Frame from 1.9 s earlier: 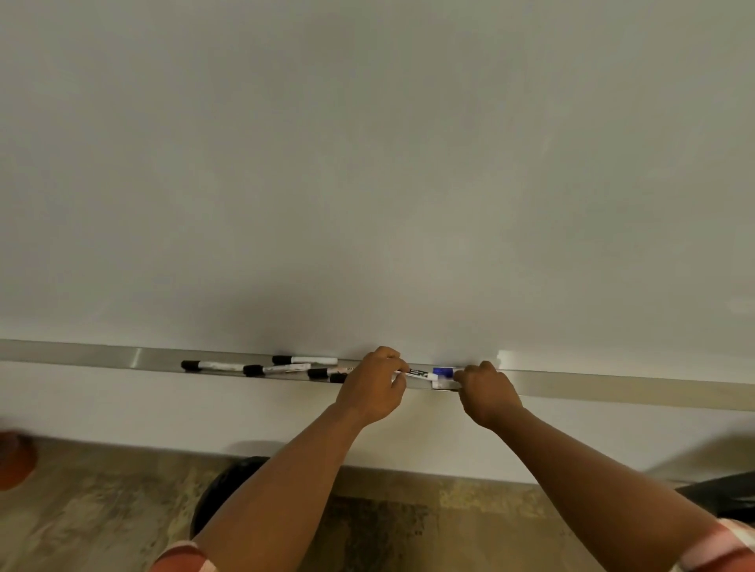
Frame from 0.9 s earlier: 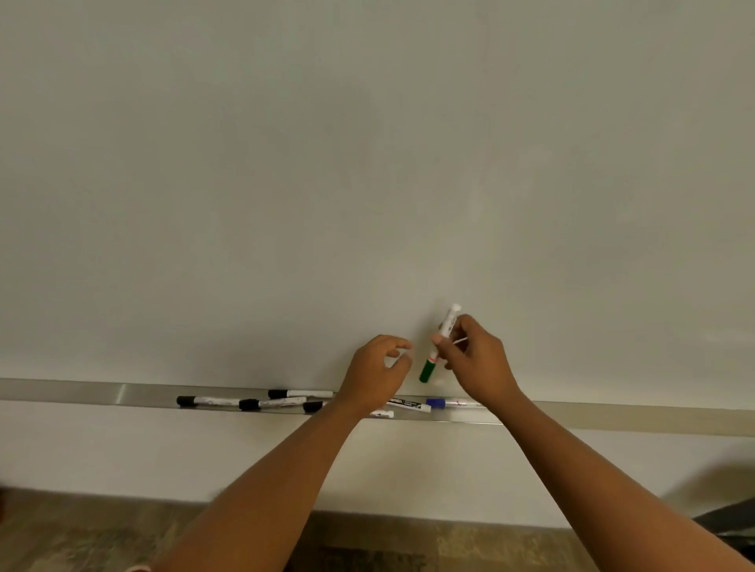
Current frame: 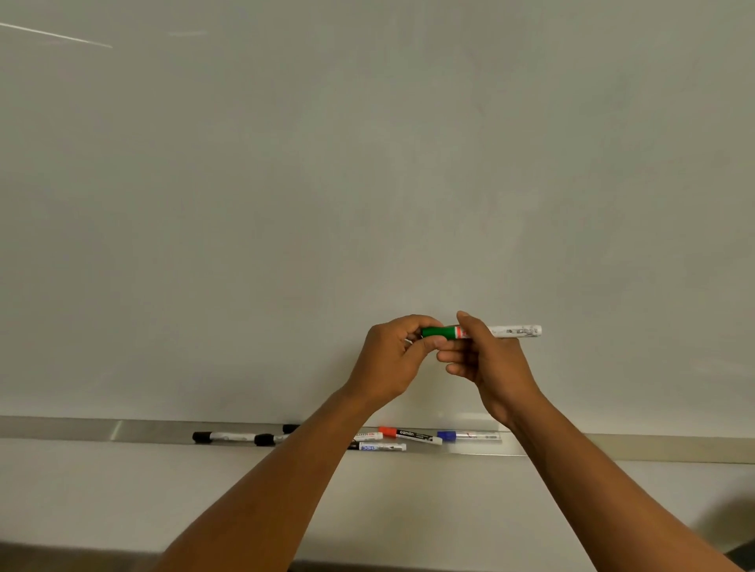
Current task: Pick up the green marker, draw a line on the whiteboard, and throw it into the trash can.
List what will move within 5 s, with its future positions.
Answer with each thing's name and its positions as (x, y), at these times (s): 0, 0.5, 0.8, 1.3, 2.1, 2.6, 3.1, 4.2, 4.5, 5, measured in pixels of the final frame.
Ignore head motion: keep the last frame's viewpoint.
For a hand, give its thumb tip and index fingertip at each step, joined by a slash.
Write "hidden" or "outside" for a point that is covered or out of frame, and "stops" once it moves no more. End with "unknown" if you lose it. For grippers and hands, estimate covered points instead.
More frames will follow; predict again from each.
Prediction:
green whiteboard marker: (484, 333) (496, 336) (513, 327) (480, 320) (489, 231) (490, 71) (472, 29) (491, 176) (498, 217) (456, 37)
green marker cap: (439, 334) (424, 331) (424, 316) (427, 313) (403, 229) (389, 114) stops
left hand: (435, 335)/(441, 321) (426, 336)/(435, 320) (428, 320)/(431, 301) (437, 320)/(428, 281) (426, 207)/(418, 160) (411, 87)/outside (419, 86)/outside stops
right hand: (460, 314)/(445, 329) (464, 319)/(440, 327) (485, 302)/(466, 297) (442, 309)/(442, 289) (455, 191)/(450, 163) (470, 53)/(471, 55) (459, 17)/(448, 13) (484, 160)/(478, 161) (488, 205)/(484, 219) (437, 17)/(439, 1)

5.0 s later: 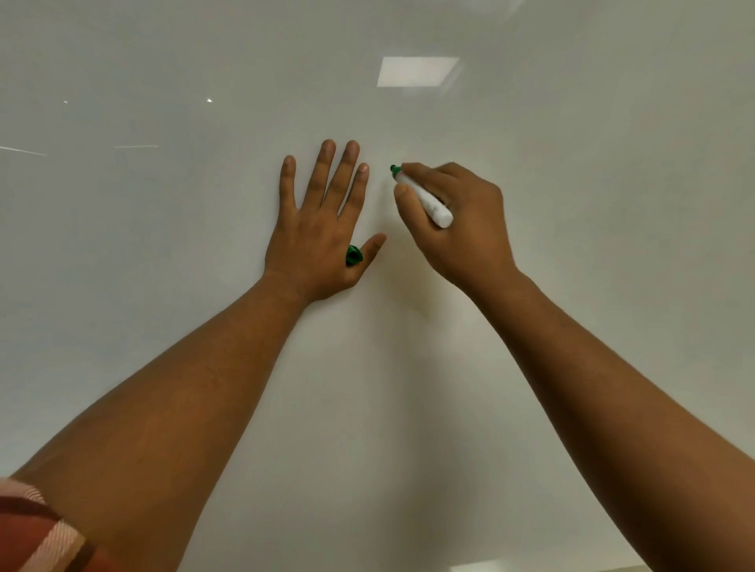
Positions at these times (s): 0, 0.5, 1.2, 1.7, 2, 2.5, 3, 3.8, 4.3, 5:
green whiteboard marker: (421, 196) (468, 226) (514, 366) (450, 232) (417, 186) (458, 305) (494, 384) (442, 392) (465, 447) (486, 468)
green marker cap: (354, 255) (353, 255) (354, 256) (354, 256) (353, 255) (354, 255) (355, 256) (382, 333) (402, 403) (419, 447)
left hand: (386, 232)/(362, 158) (384, 231)/(362, 159) (384, 232)/(364, 159) (383, 233)/(363, 160) (384, 232)/(363, 162) (382, 232)/(364, 161) (384, 232)/(364, 161) (406, 310)/(388, 254) (422, 382)/(378, 397) (395, 443)/(405, 433)
right hand: (404, 182)/(402, 165) (462, 210)/(452, 201) (505, 350)/(497, 336) (438, 221)/(440, 202) (408, 173)/(407, 159) (453, 294)/(446, 279) (490, 371)/(483, 359) (430, 372)/(417, 350) (445, 422)/(427, 406) (471, 441)/(454, 446)

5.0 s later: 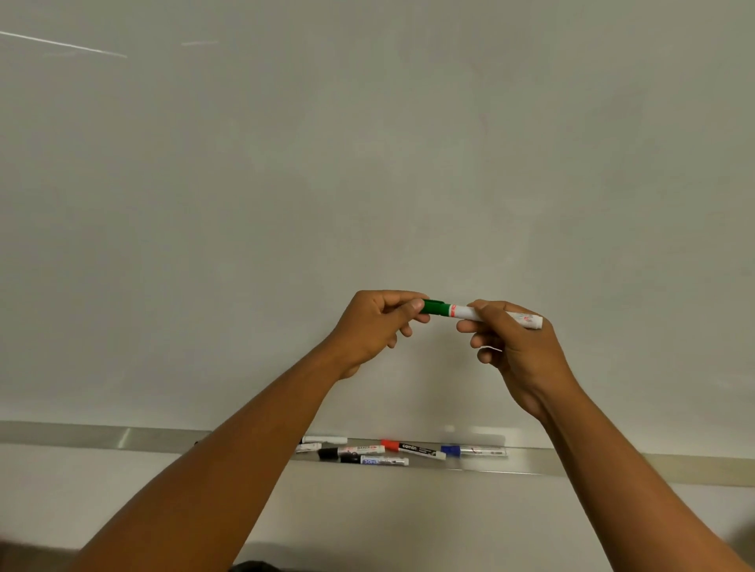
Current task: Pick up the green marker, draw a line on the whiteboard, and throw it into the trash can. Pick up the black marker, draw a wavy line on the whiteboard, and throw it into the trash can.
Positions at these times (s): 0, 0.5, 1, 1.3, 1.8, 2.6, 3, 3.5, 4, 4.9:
green whiteboard marker: (481, 315) (448, 338) (373, 365) (292, 407) (215, 496) outside outside hidden hidden hidden
green marker cap: (434, 308) (407, 342) (347, 377) (275, 418) (199, 511) outside hidden hidden hidden hidden
left hand: (413, 303)/(424, 298) (388, 342)/(396, 336) (336, 383)/(343, 372) (268, 428)/(275, 413) (189, 520)/(197, 514) outside outside (209, 516)/(216, 511) (289, 465)/(297, 459) (328, 454)/(335, 449)
right hand: (481, 305)/(464, 309) (443, 323)/(433, 334) (372, 352)/(373, 363) (336, 390)/(324, 395) (256, 475)/(248, 478) outside outside (255, 520)/(255, 529) (328, 466)/(324, 470) (383, 452)/(375, 448)

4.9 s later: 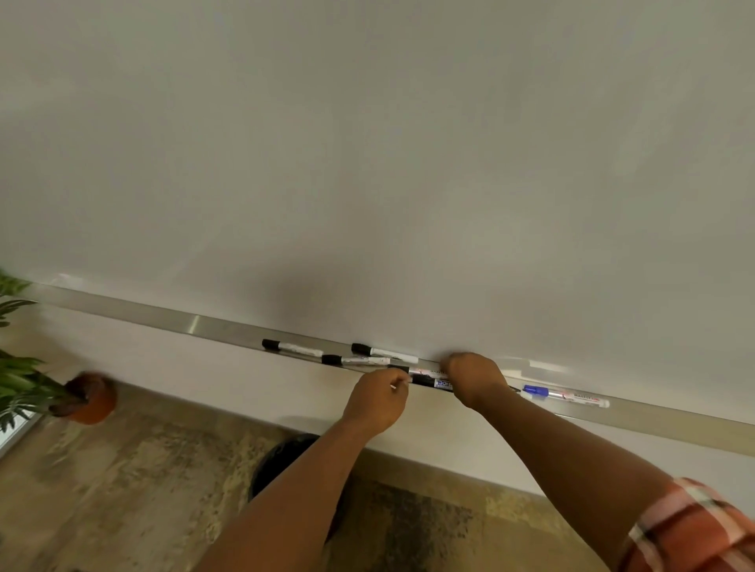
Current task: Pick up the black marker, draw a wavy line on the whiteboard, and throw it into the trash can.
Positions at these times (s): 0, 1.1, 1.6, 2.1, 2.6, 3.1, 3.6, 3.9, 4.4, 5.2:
black whiteboard marker: (422, 373) (497, 325) (560, 301) (600, 284) (656, 254) (656, 235) (674, 251) (716, 247) outside outside
black marker cap: (399, 368) (455, 332) (497, 299) (527, 281) (567, 254) (567, 238) (577, 246) (562, 239) (603, 136) outside
left hand: (403, 378)/(409, 373) (466, 337)/(470, 322) (510, 310)/(516, 293) (540, 286)/(550, 270) (582, 258)/(592, 241) (586, 242)/(590, 231) (597, 245)/(608, 230) (608, 241)/(614, 240) (671, 144)/(696, 124) outside
right hand: (459, 380)/(449, 374) (522, 317)/(512, 324) (544, 287)/(520, 299) (577, 278)/(548, 281) (634, 242)/(594, 249) (615, 225)/(593, 238) (638, 245)/(603, 245) (685, 238)/(633, 240) outside/(712, 115) outside

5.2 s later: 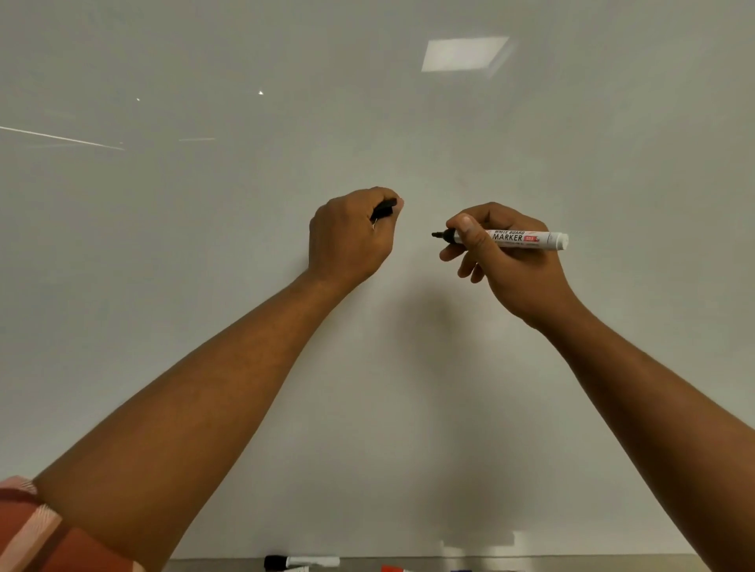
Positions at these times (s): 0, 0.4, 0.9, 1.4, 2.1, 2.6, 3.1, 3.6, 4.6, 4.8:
black whiteboard marker: (501, 238) (492, 220) (457, 210) (472, 203) (506, 296) (557, 327) (451, 205) (451, 189) (503, 371) (540, 358)
black marker cap: (383, 210) (393, 216) (389, 223) (389, 224) (388, 224) (388, 224) (367, 221) (359, 221) stops
left hand: (390, 200)/(393, 209) (407, 211)/(400, 158) (401, 216)/(393, 158) (402, 216)/(390, 158) (401, 216)/(391, 157) (401, 216)/(392, 159) (380, 213)/(370, 155) (371, 211)/(359, 156) stops
right hand: (462, 216)/(452, 229) (471, 201)/(456, 200) (439, 199)/(446, 177) (461, 189)/(461, 175) (498, 284)/(490, 271) (543, 308)/(535, 299) (437, 197)/(428, 184) (438, 180)/(430, 183) (494, 359)/(486, 349) (526, 342)/(520, 334)

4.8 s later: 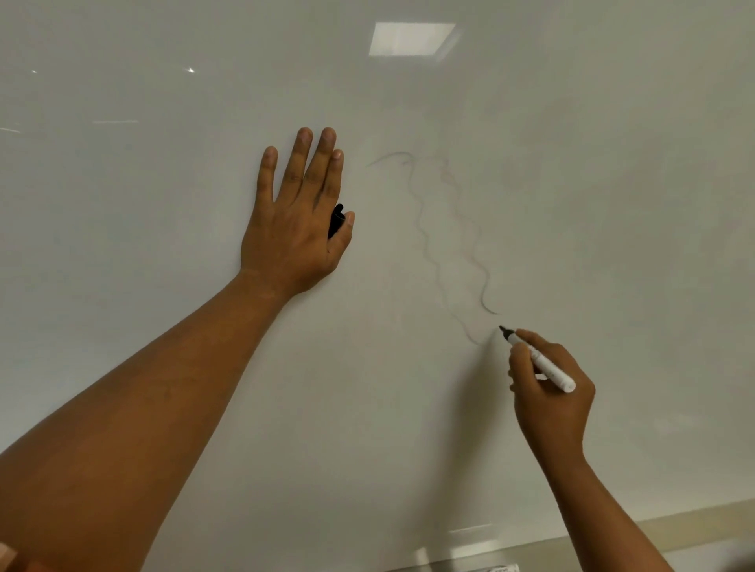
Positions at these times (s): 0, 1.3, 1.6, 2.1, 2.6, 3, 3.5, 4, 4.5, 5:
black whiteboard marker: (538, 360) (486, 367) (530, 378) (510, 394) (491, 401) (478, 440) (454, 475) (423, 478) (332, 512) outside
black marker cap: (336, 219) (337, 220) (337, 221) (343, 257) (366, 348) (382, 434) (401, 498) (386, 515) (300, 562) outside
left hand: (350, 208)/(334, 142) (349, 211)/(335, 145) (349, 211)/(335, 145) (358, 248)/(349, 190) (389, 347)/(366, 342) (410, 436)/(386, 449) (411, 490)/(400, 492) (401, 510)/(391, 522) (325, 554)/(309, 561) outside
right hand: (523, 344)/(514, 336) (479, 357)/(465, 348) (518, 365)/(506, 353) (491, 383)/(481, 369) (468, 392)/(460, 380) (458, 434)/(449, 429) (448, 472)/(434, 481) (416, 473)/(402, 493) (316, 505)/(321, 520) outside

